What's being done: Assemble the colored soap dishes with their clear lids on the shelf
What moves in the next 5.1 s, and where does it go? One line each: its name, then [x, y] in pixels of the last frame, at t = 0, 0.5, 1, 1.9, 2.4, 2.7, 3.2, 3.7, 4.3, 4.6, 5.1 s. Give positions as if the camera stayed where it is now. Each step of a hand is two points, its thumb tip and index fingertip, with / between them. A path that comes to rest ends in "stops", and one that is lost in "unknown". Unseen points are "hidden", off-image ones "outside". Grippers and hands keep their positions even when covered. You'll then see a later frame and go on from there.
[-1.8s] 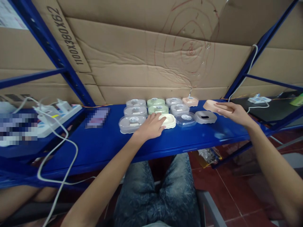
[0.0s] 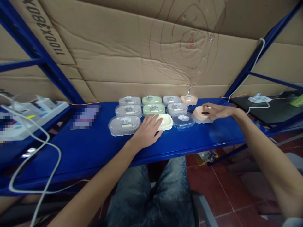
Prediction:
pink soap dish shell: [203, 113] [202, 113] [203, 112] [195, 104] stops
pink soap dish shell: [189, 100] [189, 100] [189, 100] [189, 100] [186, 98] [185, 97] [181, 94] [163, 111] [158, 106] stops
clear soap dish lid: [189, 98] [189, 98] [189, 98] [189, 98] [188, 96] [187, 94] [186, 91] [171, 103] [181, 116] stops
left hand: [162, 130]/[163, 120] [162, 130]/[163, 120] [161, 130]/[163, 120] [162, 131]/[163, 120] [162, 130]/[162, 119] [162, 131]/[162, 120] [165, 124]/[159, 104] [167, 120]/[157, 100] [162, 115]/[150, 97] [163, 116]/[152, 98] [163, 115]/[152, 99]
right hand: [208, 120]/[200, 109] [207, 120]/[199, 108] [207, 122]/[200, 106] [200, 108]/[200, 96] unknown

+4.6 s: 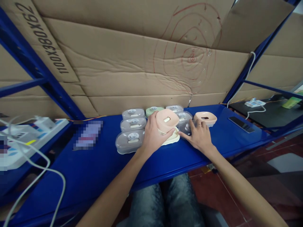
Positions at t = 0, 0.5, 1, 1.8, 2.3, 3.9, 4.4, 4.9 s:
pink soap dish shell: [167, 120] [167, 120] [175, 125] [197, 113] [203, 114] hidden [203, 104] [202, 98]
left hand: [172, 129]/[160, 112] [171, 129]/[160, 113] [176, 129]/[168, 116] [171, 136]/[163, 123] [167, 140]/[167, 129] [170, 142]/[171, 133] stops
right hand: [180, 132]/[190, 120] [182, 130]/[191, 120] [178, 132]/[176, 114] [202, 116]/[198, 114] [208, 118]/[204, 114] unknown

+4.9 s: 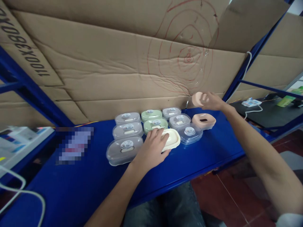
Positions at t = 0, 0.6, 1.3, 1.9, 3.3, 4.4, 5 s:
pink soap dish shell: [204, 120] [204, 120] [196, 112] [192, 109] stops
pink soap dish shell: [200, 100] [218, 138] [203, 122] [198, 119] [202, 123] stops
gray soap dish shell: [180, 122] [180, 122] [180, 122] [180, 122] [179, 122] [178, 114] [179, 110]
clear soap dish lid: [180, 120] [180, 120] [180, 120] [180, 120] [179, 119] [179, 112] [180, 108]
left hand: [168, 149]/[168, 138] [168, 148]/[168, 137] [169, 148]/[169, 138] [169, 148]/[169, 138] [169, 148]/[169, 139] [171, 150]/[168, 137] [176, 147]/[170, 133]
right hand: [203, 107]/[204, 96] [222, 145]/[210, 130] [205, 128]/[198, 121] [198, 124]/[193, 118] [175, 125]/[180, 115] [173, 119]/[183, 108] [173, 116]/[183, 105]

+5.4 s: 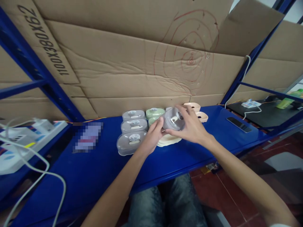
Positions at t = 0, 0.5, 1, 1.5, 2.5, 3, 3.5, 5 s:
cream soap dish tray: [169, 138] [169, 138] [169, 138] [169, 138] [169, 138] [173, 133] [172, 133] [169, 133]
gray soap dish shell: [173, 120] [171, 121] [164, 119] [164, 119] [181, 121] [217, 131] [210, 127] [210, 126]
clear soap dish lid: [175, 118] [177, 116] [191, 128] [190, 130] [192, 128] stops
left hand: [164, 116]/[170, 116] [163, 115]/[169, 114] [154, 112]/[160, 113] [153, 112]/[161, 113] [160, 113]/[169, 118] [171, 127]/[172, 127] [172, 134]/[172, 132] [174, 141]/[172, 135]
right hand: [166, 130]/[174, 106] [174, 120]/[177, 105] [185, 129]/[195, 116] [185, 129]/[191, 118] [183, 133]/[180, 111] [219, 137]/[213, 128] [211, 133]/[204, 124] [180, 121]/[178, 121]

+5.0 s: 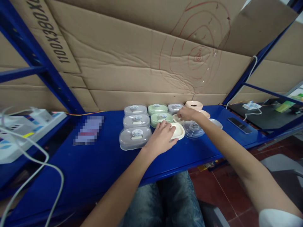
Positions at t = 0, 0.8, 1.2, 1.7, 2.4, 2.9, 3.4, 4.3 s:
cream soap dish tray: [173, 130] [173, 131] [173, 131] [174, 131] [181, 104] [184, 116] [184, 118] hidden
cream soap dish tray: [180, 118] [187, 109] [190, 110] [193, 111] [217, 99] [221, 98] [199, 104] [181, 116]
left hand: [176, 138]/[174, 132] [173, 140]/[172, 130] [171, 142]/[173, 128] [173, 140]/[173, 126] [182, 114]/[176, 102] [189, 117]/[182, 110] [180, 118]/[181, 119] [176, 139]/[175, 135]
right hand: [182, 119]/[180, 119] [186, 109]/[185, 109] [188, 110]/[187, 110] [190, 111]/[190, 111] [214, 103]/[212, 102] [218, 102]/[216, 101] [197, 104]/[196, 105] [183, 116]/[182, 118]

